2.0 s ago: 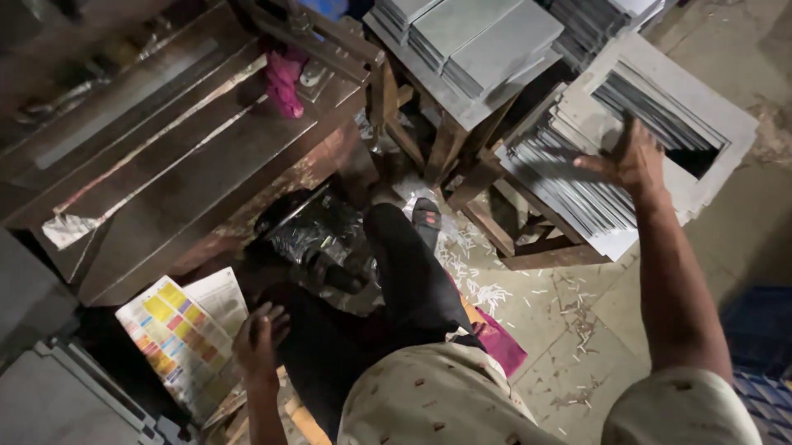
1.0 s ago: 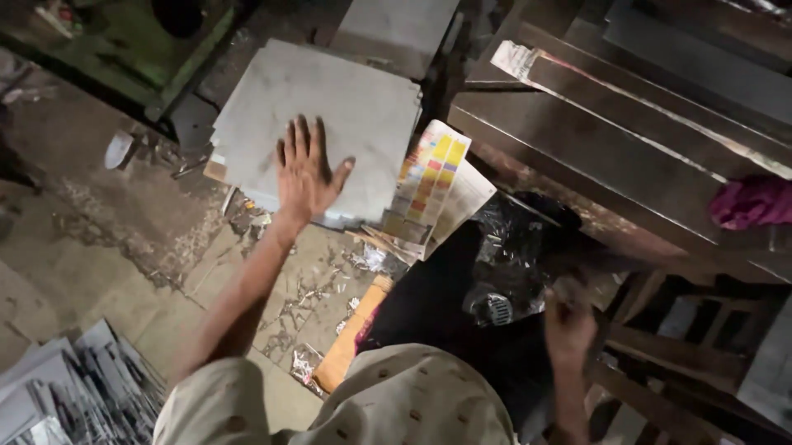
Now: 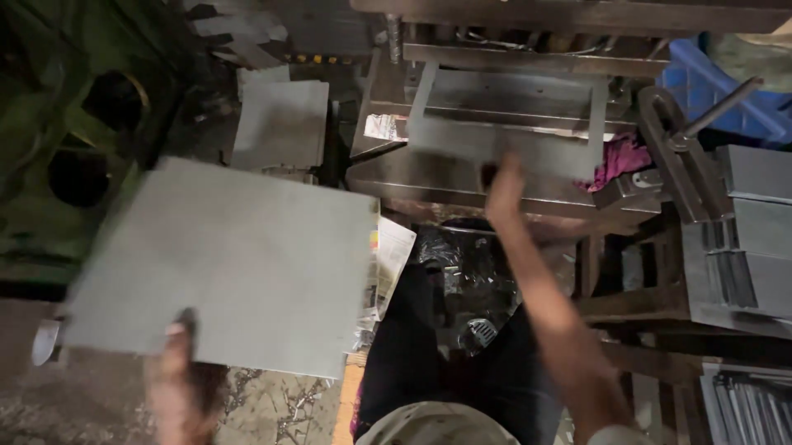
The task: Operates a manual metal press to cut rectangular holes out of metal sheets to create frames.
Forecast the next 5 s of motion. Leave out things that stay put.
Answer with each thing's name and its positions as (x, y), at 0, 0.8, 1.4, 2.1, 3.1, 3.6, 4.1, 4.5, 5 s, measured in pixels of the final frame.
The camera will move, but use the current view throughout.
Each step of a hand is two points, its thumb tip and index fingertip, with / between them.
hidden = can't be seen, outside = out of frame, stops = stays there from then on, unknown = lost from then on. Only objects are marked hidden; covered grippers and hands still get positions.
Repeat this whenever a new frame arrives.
grey metal sheet: (510, 114) (536, 324) (516, 322) outside hidden hidden hidden hidden hidden
grey metal sheet: (229, 266) (487, 107) (506, 80) (504, 70) (504, 70) (504, 70) (518, 92) (523, 130) (549, 309)
grey metal sheet: hidden (221, 247) (221, 247) (221, 247) (202, 219) (240, 245) (158, 250) (330, 225) (494, 134)
left hand: (182, 323)/(188, 308) (474, 134)/(474, 135) (500, 89)/(500, 103) (460, 264)/(465, 259) (232, 213)/(185, 191) (302, 314)/(251, 249) (199, 342)/(159, 318) (308, 277)/(317, 271) (457, 171)/(455, 168)
right hand: (509, 156)/(504, 148) (539, 377)/(547, 366) (522, 384)/(521, 366) outside (501, 308)/(494, 310) (493, 242)/(498, 246) (529, 85)/(501, 108) (516, 195)/(530, 179) (552, 366)/(561, 350)

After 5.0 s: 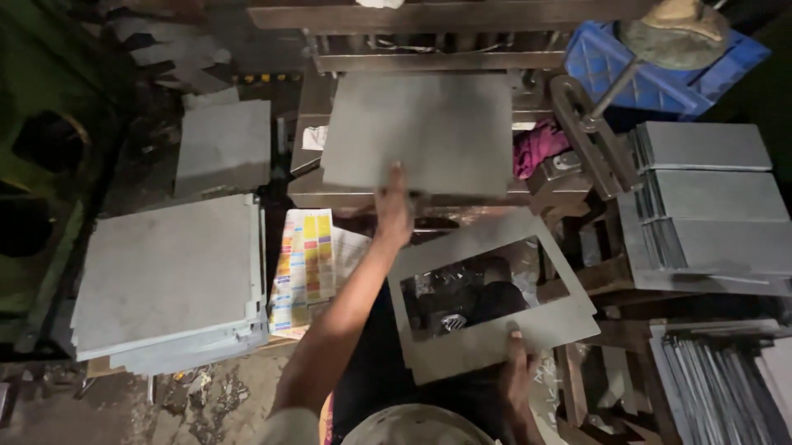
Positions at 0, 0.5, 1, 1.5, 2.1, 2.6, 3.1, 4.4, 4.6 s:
grey metal sheet: (493, 294) (484, 317) (509, 336) outside outside outside hidden hidden hidden
grey metal sheet: (421, 133) (436, 91) (445, 87) stops
grey metal sheet: (167, 272) (167, 272) (167, 272) (167, 272) (167, 272) (167, 272) (167, 272) (152, 269) (102, 298)
left hand: (392, 173)/(394, 170) (424, 104)/(422, 115) (459, 173)/(454, 167) (422, 284)/(429, 278) (406, 301)/(412, 294) (412, 312)/(419, 304) (333, 291)/(328, 274) (161, 352)/(138, 325) (103, 380)/(83, 366)
right hand: (509, 349)/(515, 332) (507, 348)/(506, 346) (542, 376)/(538, 367) outside outside outside unknown

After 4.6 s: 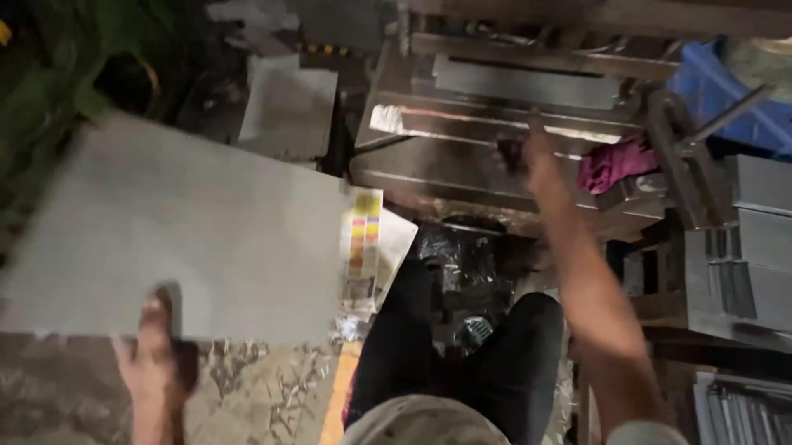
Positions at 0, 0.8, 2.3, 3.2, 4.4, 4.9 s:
grey metal sheet: (526, 84) (549, 236) (697, 412) hidden hidden hidden
grey metal sheet: (179, 235) (444, 197) (511, 88) (511, 88) (511, 88) (517, 74)
grey metal sheet: hidden (262, 223) (262, 223) (262, 223) (235, 217) (265, 236)
left hand: (161, 309)/(144, 291) (393, 232)/(400, 227) (474, 258)/(477, 252) (321, 237)/(317, 226) (230, 285)/(211, 248) (229, 305)/(224, 307)
right hand: (535, 112)/(500, 136) (528, 292)/(538, 281) outside (605, 373)/(585, 365) (507, 194)/(504, 205) (520, 78)/(497, 99)

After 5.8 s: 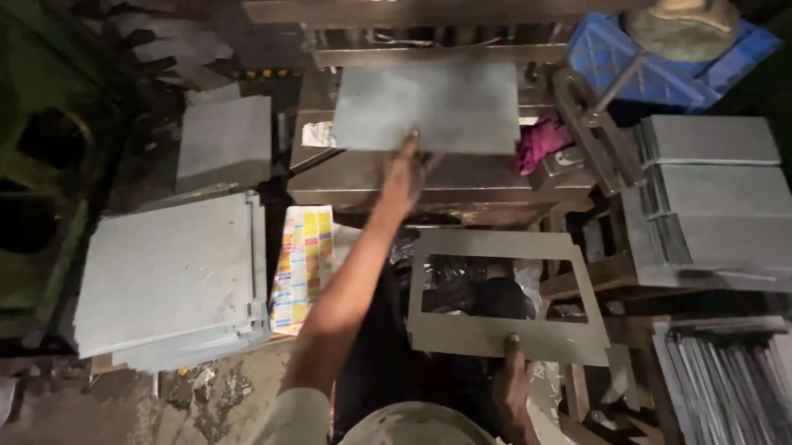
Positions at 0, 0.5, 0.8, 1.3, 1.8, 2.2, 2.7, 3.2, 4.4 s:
grey metal sheet: (507, 297) (508, 304) (514, 310) outside outside hidden hidden hidden hidden
grey metal sheet: (427, 109) (442, 85) (436, 68) (436, 68) (436, 68) (436, 68) (436, 68) (436, 58) (491, 282)
grey metal sheet: (167, 272) (167, 272) (167, 272) (167, 272) (167, 272) (167, 272) (169, 231) (208, 241) (411, 95)
left hand: (411, 138)/(406, 135) (436, 93)/(439, 105) (440, 98)/(445, 105) (415, 267)/(423, 262) (404, 287)/(409, 278) (250, 265)/(246, 251) (229, 237)/(180, 222) (263, 297)/(209, 264) (384, 133)/(383, 158)
right hand: (517, 340)/(514, 333) (512, 350)/(491, 362) (515, 356)/(501, 361) outside/(705, 430) outside/(791, 441) (522, 310)/(509, 312) (460, 167)/(454, 171) (462, 55)/(447, 85) (513, 334)/(518, 328)

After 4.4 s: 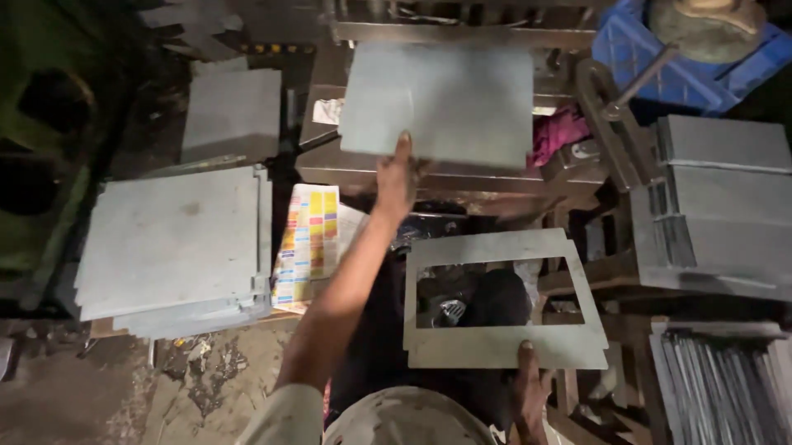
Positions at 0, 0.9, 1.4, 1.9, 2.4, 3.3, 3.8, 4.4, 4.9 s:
grey metal sheet: (505, 299) (521, 324) outside outside outside hidden hidden hidden hidden
grey metal sheet: (437, 105) (430, 60) stops
grey metal sheet: (171, 241) (171, 241) (171, 241) (171, 241) (171, 241) (171, 241) (149, 231) (171, 265) (228, 268)
left hand: (404, 141)/(401, 166) (482, 146)/(480, 143) (405, 274)/(410, 266) (347, 306)/(352, 289) unknown
right hand: (524, 352)/(528, 345) (547, 367)/(539, 362) outside outside outside (451, 292)/(455, 278) (470, 296)/(474, 286) (445, 295)/(449, 280) (463, 135)/(436, 154)

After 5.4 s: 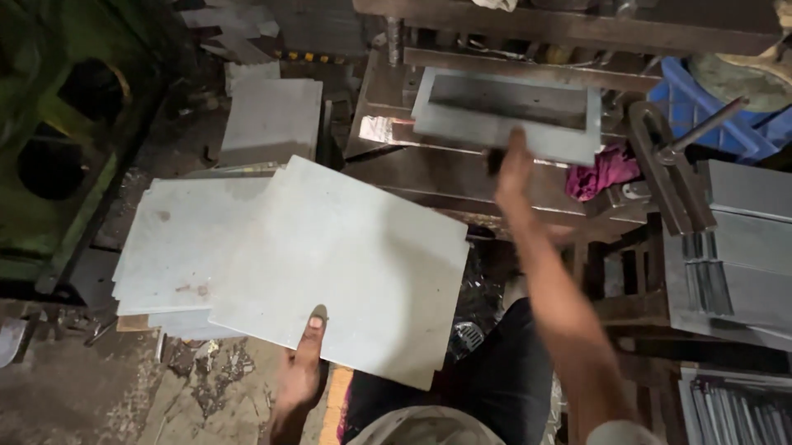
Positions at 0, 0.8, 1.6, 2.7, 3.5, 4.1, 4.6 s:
grey metal sheet: (507, 114) (522, 322) (544, 345) outside hidden hidden hidden
grey metal sheet: (344, 272) (490, 116) (519, 91) (519, 91) (519, 91) (520, 138) (519, 309)
grey metal sheet: (186, 245) (186, 245) (186, 245) (186, 245) (249, 263) (174, 204) (453, 176)
left hand: (316, 318)/(320, 311) (479, 145)/(480, 144) (508, 170)/(496, 157) (297, 256)/(281, 254) (315, 295)/(261, 254) (200, 280)/(189, 260) (397, 205)/(405, 200)
right hand: (521, 130)/(500, 138) (526, 375)/(528, 364) (536, 399)/(543, 383) (570, 358)/(556, 357) (543, 118)/(509, 138) (522, 197)/(528, 178) (532, 367)/(539, 346)

